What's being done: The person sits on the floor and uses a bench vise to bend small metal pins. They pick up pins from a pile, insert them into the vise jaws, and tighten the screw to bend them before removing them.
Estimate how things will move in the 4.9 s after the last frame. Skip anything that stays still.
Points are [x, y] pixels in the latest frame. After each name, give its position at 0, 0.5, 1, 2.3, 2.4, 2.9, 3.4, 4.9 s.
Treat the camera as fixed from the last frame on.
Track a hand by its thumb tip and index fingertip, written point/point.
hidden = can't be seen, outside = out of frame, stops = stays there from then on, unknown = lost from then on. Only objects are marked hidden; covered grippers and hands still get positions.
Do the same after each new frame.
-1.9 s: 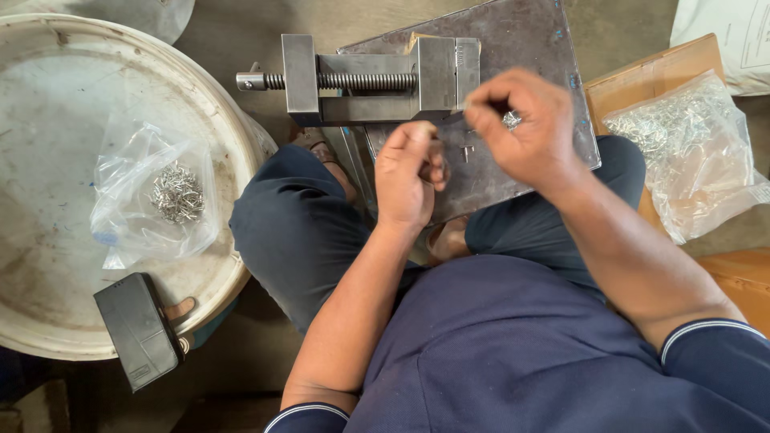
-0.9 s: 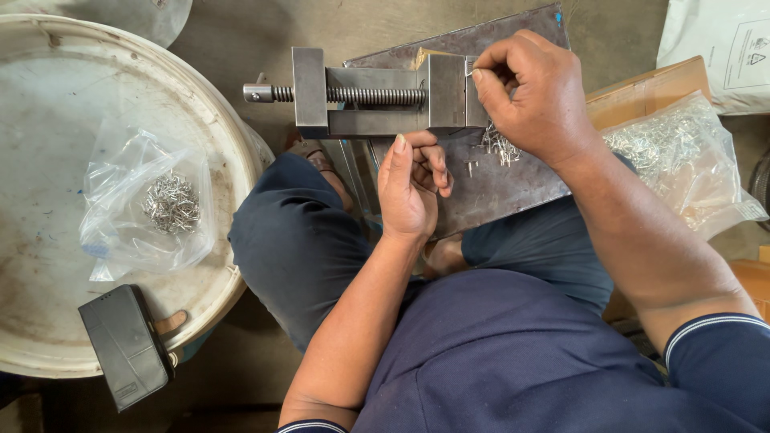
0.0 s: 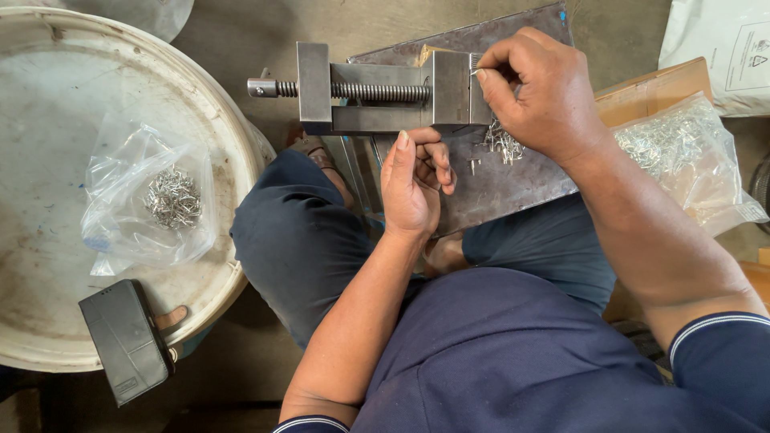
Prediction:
small metal pin: hidden hidden hidden [527, 141] [525, 141] [516, 137] [508, 134] [503, 154]
left hand: [397, 136]/[435, 136] [383, 139]/[438, 128] [379, 153]/[456, 126] [344, 231]/[325, 214] [335, 229]/[317, 211] [395, 202]/[386, 185] [479, 212]/[472, 199] [377, 196]/[366, 166]
right hand: [486, 75]/[491, 72] [500, 82]/[495, 68] [459, 184]/[450, 170] [537, 140]/[532, 135] [538, 143]/[534, 141] [535, 99]/[529, 99] [514, 137]/[514, 134] [509, 158]/[507, 155]

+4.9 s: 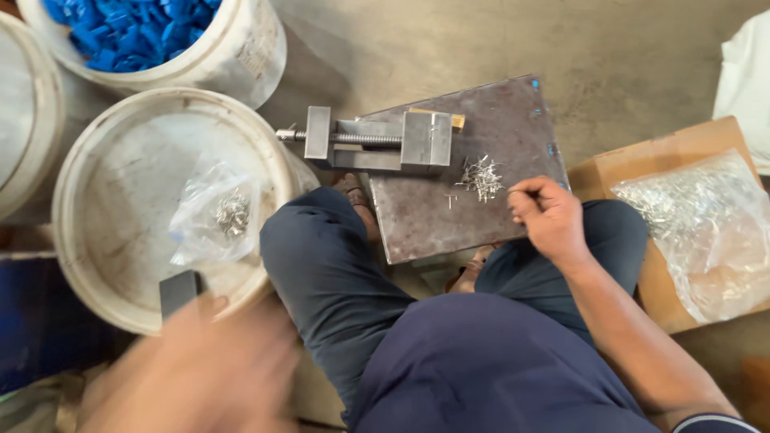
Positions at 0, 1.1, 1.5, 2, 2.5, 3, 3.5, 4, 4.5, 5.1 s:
small metal pin: [507, 192] [456, 185] [431, 120] [432, 123] hidden hidden hidden hidden hidden hidden
small metal pin: hidden hidden hidden hidden [459, 197] [451, 192] [457, 198] [454, 188] [435, 135] [437, 132]
left hand: [332, 221]/[336, 199] [456, 192]/[459, 204] [451, 188]/[459, 198] [448, 182]/[455, 196] [434, 188]/[441, 192] [439, 189]/[439, 197] [450, 204]/[444, 200] [450, 192]/[451, 205] [449, 187]/[454, 198] [453, 191]/[457, 199]
right hand: [512, 197]/[512, 193] [465, 182]/[468, 175] [440, 118]/[442, 114] [446, 124]/[442, 115] [466, 206]/[466, 198] [456, 199]/[455, 187] [464, 193]/[468, 188] [459, 191]/[462, 183] [440, 136]/[444, 131] [444, 130]/[448, 128]

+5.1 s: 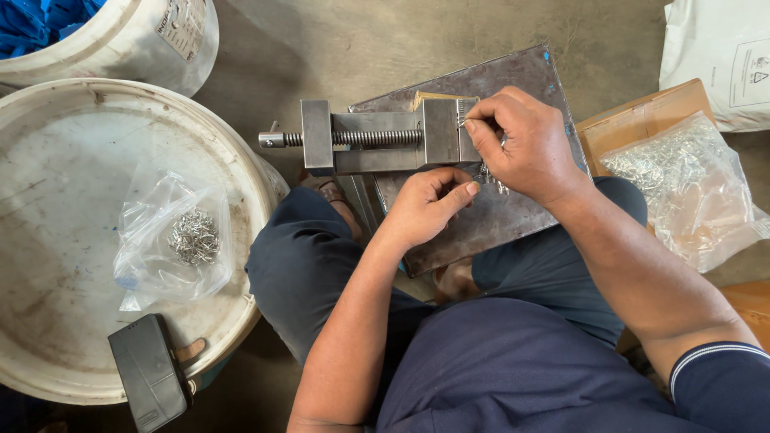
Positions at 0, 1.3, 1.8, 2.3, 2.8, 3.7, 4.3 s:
small metal pin: hidden [472, 178] [478, 177] [474, 145] [459, 120] hidden hidden
left hand: [476, 187]/[474, 195] [471, 181]/[469, 180] [476, 187]/[469, 198] [478, 187]/[479, 196] [482, 194]/[474, 194] [465, 182]/[471, 183] [464, 184]/[467, 188]
right hand: [472, 122]/[475, 119] [480, 183]/[483, 176] [485, 178]/[484, 178] [484, 146]/[488, 142] [468, 120]/[471, 113] [479, 203]/[483, 165] [473, 236]/[482, 202]

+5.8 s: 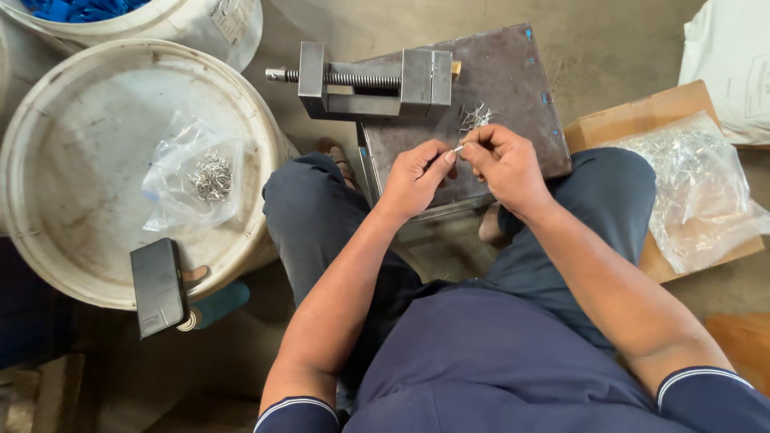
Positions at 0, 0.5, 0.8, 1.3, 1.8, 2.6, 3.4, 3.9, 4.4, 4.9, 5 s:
small metal pin: [457, 149] [459, 88] [444, 79] [445, 75] [445, 74] [447, 71] [447, 73] [441, 74] hidden hidden hidden
left hand: [453, 153]/[456, 160] [451, 147]/[445, 147] [455, 153]/[450, 152] [457, 150]/[453, 148] [458, 151]/[454, 150] [458, 151]/[455, 149] [459, 152]/[455, 148] [458, 151]/[456, 148] [441, 137]/[444, 134] [417, 156]/[418, 152] [396, 167]/[399, 162]
right hand: [467, 146]/[465, 147] [470, 87]/[470, 82] [452, 78]/[453, 73] [453, 75]/[453, 70] [454, 74]/[455, 69] [455, 67]/[458, 64] [454, 73]/[454, 69] [449, 73]/[447, 66] [475, 132]/[478, 127] [450, 182]/[453, 179] [440, 190]/[445, 184]

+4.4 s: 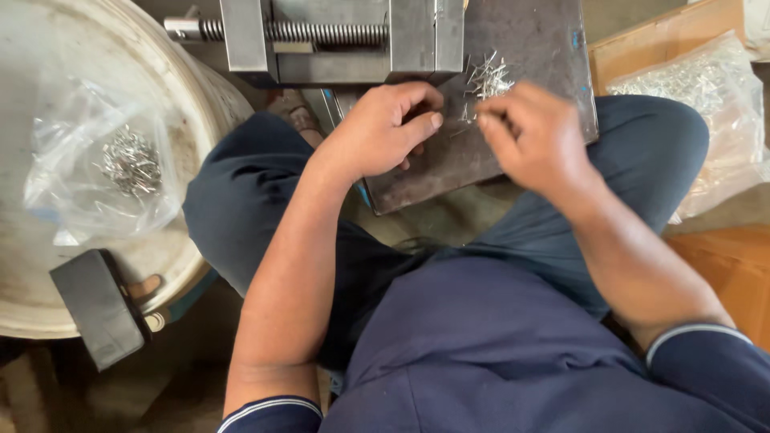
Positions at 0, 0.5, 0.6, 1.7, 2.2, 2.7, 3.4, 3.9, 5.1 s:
small metal pin: [474, 117] hidden hidden [432, 125] [435, 21] [433, 25] hidden hidden hidden
left hand: [438, 119]/[439, 110] [403, 140]/[403, 129] [376, 152]/[378, 141] [429, 131]/[429, 145] [453, 133]/[454, 110] [454, 135]/[454, 112] [433, 120]/[438, 108] [441, 125]/[445, 111] [450, 135]/[451, 113]
right hand: [483, 111]/[486, 103] [449, 177]/[452, 171] [436, 187]/[442, 180] [447, 132]/[446, 128] [448, 9]/[456, 1] [447, 19]/[449, 10] [474, 136]/[476, 127] [470, 132]/[480, 127] [474, 122]/[474, 123]

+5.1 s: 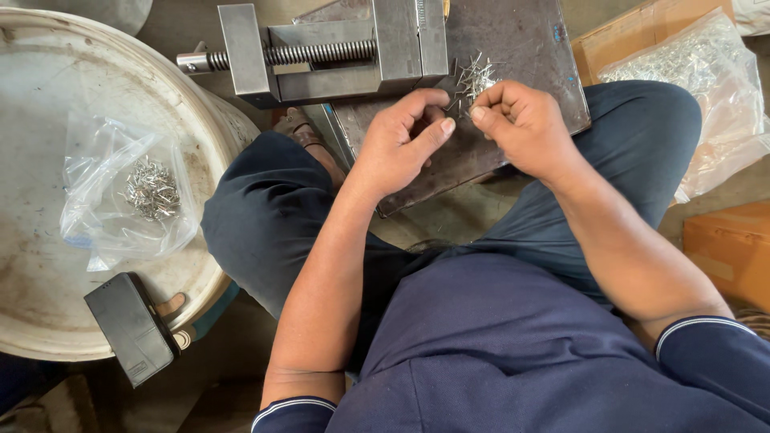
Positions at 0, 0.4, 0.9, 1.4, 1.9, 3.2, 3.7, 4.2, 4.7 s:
small metal pin: [469, 113] [457, 113] [432, 26] [428, 29] hidden hidden hidden hidden hidden
small metal pin: hidden hidden hidden hidden [456, 109] [457, 124] [448, 104] [441, 85] hidden
left hand: [452, 124]/[451, 104] [449, 114]/[446, 135] [449, 111]/[452, 115] [453, 117]/[453, 118] [434, 112]/[439, 119] [456, 124]/[452, 141] [436, 102]/[440, 132] [427, 96]/[438, 127] [430, 105]/[436, 121]
right hand: [474, 111]/[474, 112] [468, 109]/[463, 109] [445, 19]/[454, 18] [439, 24]/[447, 23] [473, 102]/[475, 93] [463, 137]/[469, 129] [451, 99]/[462, 93] [454, 71]/[460, 68] [462, 76]/[458, 65]

